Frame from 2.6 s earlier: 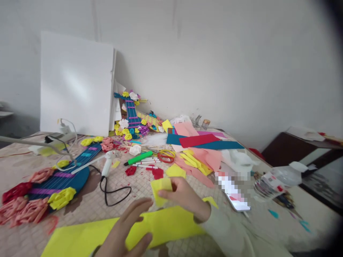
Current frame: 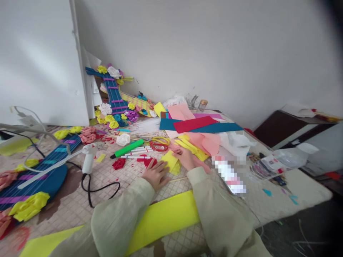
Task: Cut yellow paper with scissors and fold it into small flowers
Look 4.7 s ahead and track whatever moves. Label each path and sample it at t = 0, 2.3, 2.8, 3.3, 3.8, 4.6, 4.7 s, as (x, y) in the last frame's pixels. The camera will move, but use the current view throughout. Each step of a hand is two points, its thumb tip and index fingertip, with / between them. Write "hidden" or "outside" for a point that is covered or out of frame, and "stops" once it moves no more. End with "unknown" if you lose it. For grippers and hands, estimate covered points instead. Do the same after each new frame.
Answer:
long yellow paper strip: (145, 225) (172, 175) (192, 116) (198, 126) stops
small yellow paper piece: (170, 160) (169, 160) (169, 160) (171, 162) (173, 164) (155, 163) (153, 163)
left hand: (169, 179)/(171, 170) (118, 201)/(121, 197) unknown
right hand: (173, 154)/(174, 152) (232, 154)/(229, 153) (223, 110)/(224, 107) (179, 159)/(176, 154) (176, 156)/(173, 154) (167, 155)/(166, 155) (166, 154)/(166, 155)

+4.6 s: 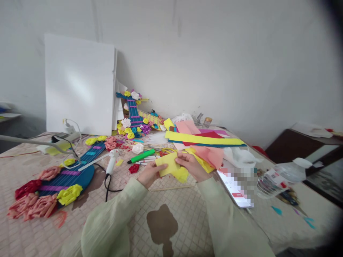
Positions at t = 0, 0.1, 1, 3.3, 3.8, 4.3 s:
small yellow paper piece: (167, 164) (166, 164) (144, 167) stops
left hand: (167, 165)/(168, 162) (165, 165)/(165, 164) (146, 161)/(149, 162) (146, 166)/(145, 167) (144, 164)/(146, 165) (149, 167)/(150, 171)
right hand: (176, 160)/(175, 160) (175, 160)/(175, 160) (172, 167)/(171, 169) (168, 154)/(170, 150) (166, 149)/(168, 146) (149, 175)/(151, 158)

